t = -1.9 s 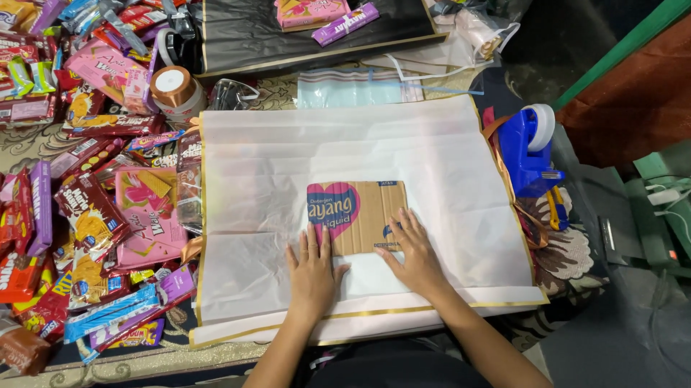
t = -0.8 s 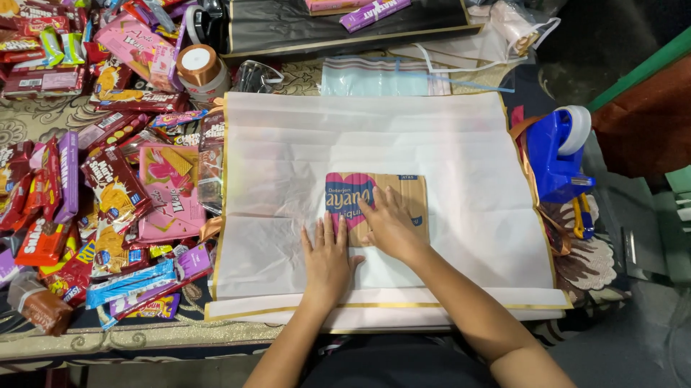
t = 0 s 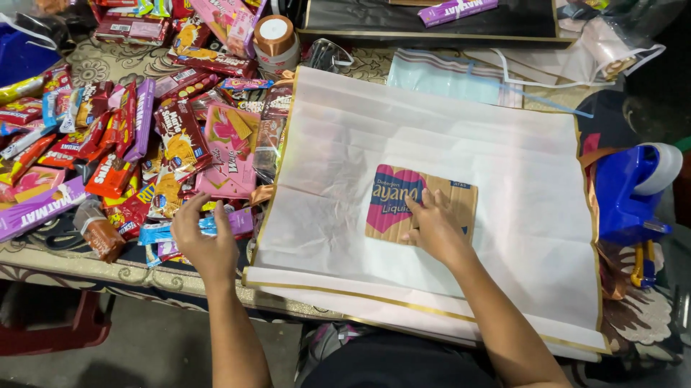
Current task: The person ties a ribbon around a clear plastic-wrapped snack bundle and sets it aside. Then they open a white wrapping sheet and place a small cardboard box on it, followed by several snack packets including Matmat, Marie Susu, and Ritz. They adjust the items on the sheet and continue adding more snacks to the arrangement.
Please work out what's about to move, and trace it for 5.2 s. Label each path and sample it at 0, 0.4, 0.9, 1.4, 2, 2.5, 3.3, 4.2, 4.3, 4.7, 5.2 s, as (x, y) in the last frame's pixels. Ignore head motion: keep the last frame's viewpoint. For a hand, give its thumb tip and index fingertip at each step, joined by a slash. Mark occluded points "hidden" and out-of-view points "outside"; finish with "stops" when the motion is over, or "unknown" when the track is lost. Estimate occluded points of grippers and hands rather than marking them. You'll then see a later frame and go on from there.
purple Matmat packet: (141, 119) (141, 119) (141, 119) (141, 119) (141, 119) (141, 119) (141, 119) (149, 111) (151, 110) (205, 127) (397, 201)
left hand: (219, 203)/(210, 196) (176, 190)/(162, 185) (170, 162)/(161, 167) (182, 157)/(168, 160) (156, 198)/(144, 196) (243, 240)/(225, 216) (256, 239)/(237, 207) (137, 137)/(132, 153) (144, 142)/(144, 152) (182, 171)/(174, 156) (358, 210)/(364, 186)
right hand: (408, 236)/(408, 199) (406, 236)/(407, 197) (405, 233)/(407, 194) (405, 234)/(407, 195) (404, 234)/(407, 197) (403, 236)/(408, 198) (404, 235)/(408, 199) (403, 235)/(410, 198) (403, 234)/(410, 197) (403, 234)/(411, 198) (421, 235)/(424, 178)

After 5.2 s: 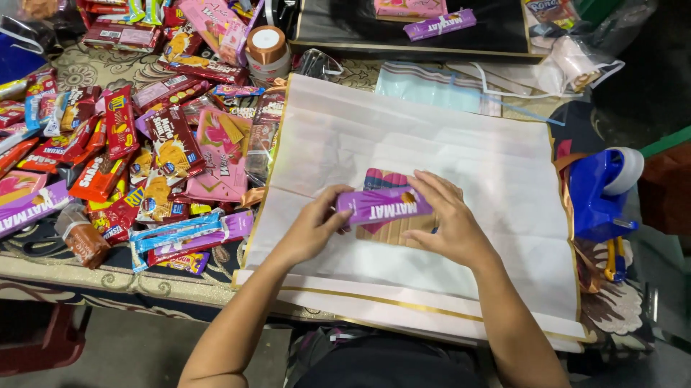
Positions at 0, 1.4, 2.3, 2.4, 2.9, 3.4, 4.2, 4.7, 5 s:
purple Matmat packet: (384, 204) (408, 189) stops
purple Matmat packet with white splash: hidden hidden hidden hidden (128, 127) (128, 127) (132, 97) (88, 81) (134, 86)
left hand: (348, 212)/(353, 189) (392, 262)/(384, 228) (222, 242)/(207, 222) (210, 239)/(195, 221) (144, 208)/(144, 202) (148, 139)/(149, 144) (131, 103)/(134, 114) (68, 82)/(69, 87) (122, 92)/(99, 87)
right hand: (408, 235)/(410, 180) (410, 206)/(411, 175) (387, 246)/(379, 206) (383, 260)/(376, 222) (386, 266)/(387, 242) (394, 271)/(396, 253) stops

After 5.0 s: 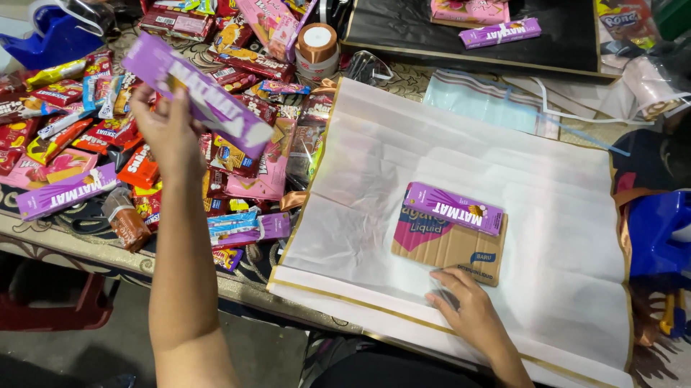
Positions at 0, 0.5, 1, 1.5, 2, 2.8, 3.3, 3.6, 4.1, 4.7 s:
purple Matmat packet with white splash: (199, 95) (399, 232) (456, 246) (462, 257) (461, 256) (470, 208) stops
left hand: (179, 91)/(158, 84) (387, 224)/(372, 207) (432, 251)/(400, 204) (446, 274)/(435, 226) (435, 250)/(422, 221) (432, 274)/(426, 240) stops
right hand: (429, 297)/(431, 274) (424, 279)/(443, 238) (463, 276)/(470, 235) (465, 286)/(468, 244) (465, 281)/(466, 246) (472, 229)/(475, 195) stops

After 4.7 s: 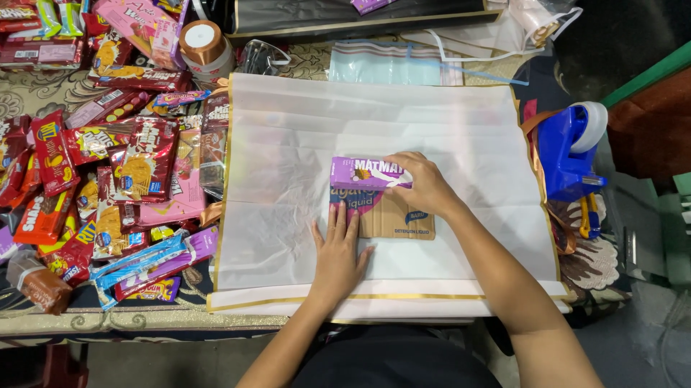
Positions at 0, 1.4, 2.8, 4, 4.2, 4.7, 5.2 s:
purple Matmat packet with white splash: (378, 172) (378, 206) (364, 247) (188, 214) stops
maroon Marie Susu biscuit packet: (146, 158) (146, 158) (146, 158) (146, 148) (136, 140) (104, 136) (142, 156)
left hand: (371, 249)/(357, 214) (376, 275)/(363, 236) (358, 272)/(351, 233) (172, 181)/(126, 159) (160, 171)/(104, 147) (152, 157)/(112, 158) (155, 198)/(121, 166)
right hand: (391, 190)/(387, 157) (390, 223)/(383, 191) (366, 267)/(354, 226) (390, 243)/(386, 219) (390, 243)/(386, 219) (390, 245)/(385, 224) (387, 248)/(383, 226)

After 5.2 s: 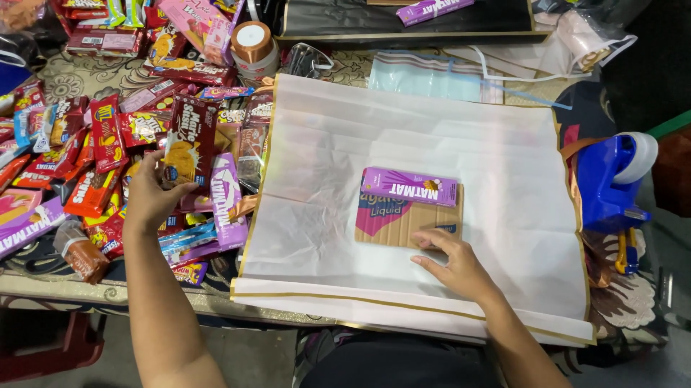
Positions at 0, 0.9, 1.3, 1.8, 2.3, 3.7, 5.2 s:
purple Matmat packet with white splash: (228, 200) (228, 200) (228, 200) (228, 200) (228, 200) (217, 184) (227, 201)
maroon Marie Susu biscuit packet: (189, 144) (194, 156) (199, 162) (205, 159) (206, 150) (83, 150) (240, 141)
pink wafer packet: (219, 145) (219, 145) (219, 145) (219, 145) (219, 145) (209, 151) (208, 168)
left hand: (195, 185)/(168, 152) (198, 192)/(186, 170) (193, 192)/(160, 174) (197, 191)/(179, 177) (198, 192)/(183, 179) (162, 176)/(163, 184) (256, 198)/(262, 199)
right hand: (414, 260)/(411, 237) (200, 169)/(194, 106) (209, 157)/(221, 147) (215, 150)/(224, 142) (221, 131)/(230, 130) (191, 197)/(194, 191) (255, 152)/(266, 113)

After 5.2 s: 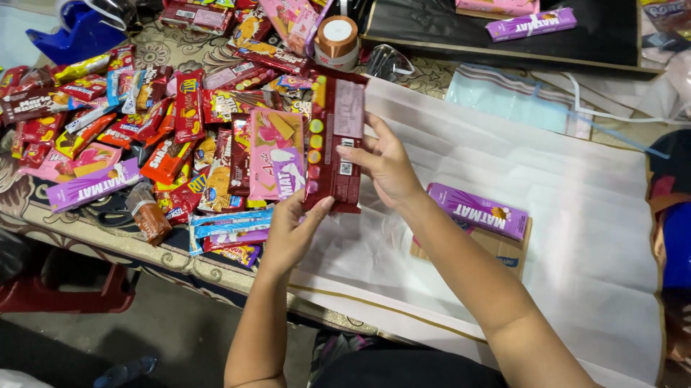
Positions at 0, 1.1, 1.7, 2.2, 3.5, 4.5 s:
maroon Marie Susu biscuit packet: (336, 140) (476, 253) (476, 269) (489, 266) (516, 240) (475, 259)
left hand: (335, 198)/(338, 199) (492, 268)/(488, 271) (477, 283)/(473, 288) (458, 283)/(453, 287) (466, 280)/(462, 266) (413, 240)/(414, 227)
right hand: (338, 151)/(353, 112) (491, 294)/(505, 271) (521, 261)/(511, 267) (570, 247)/(557, 250) (613, 245)/(600, 249) (521, 282)/(560, 275)

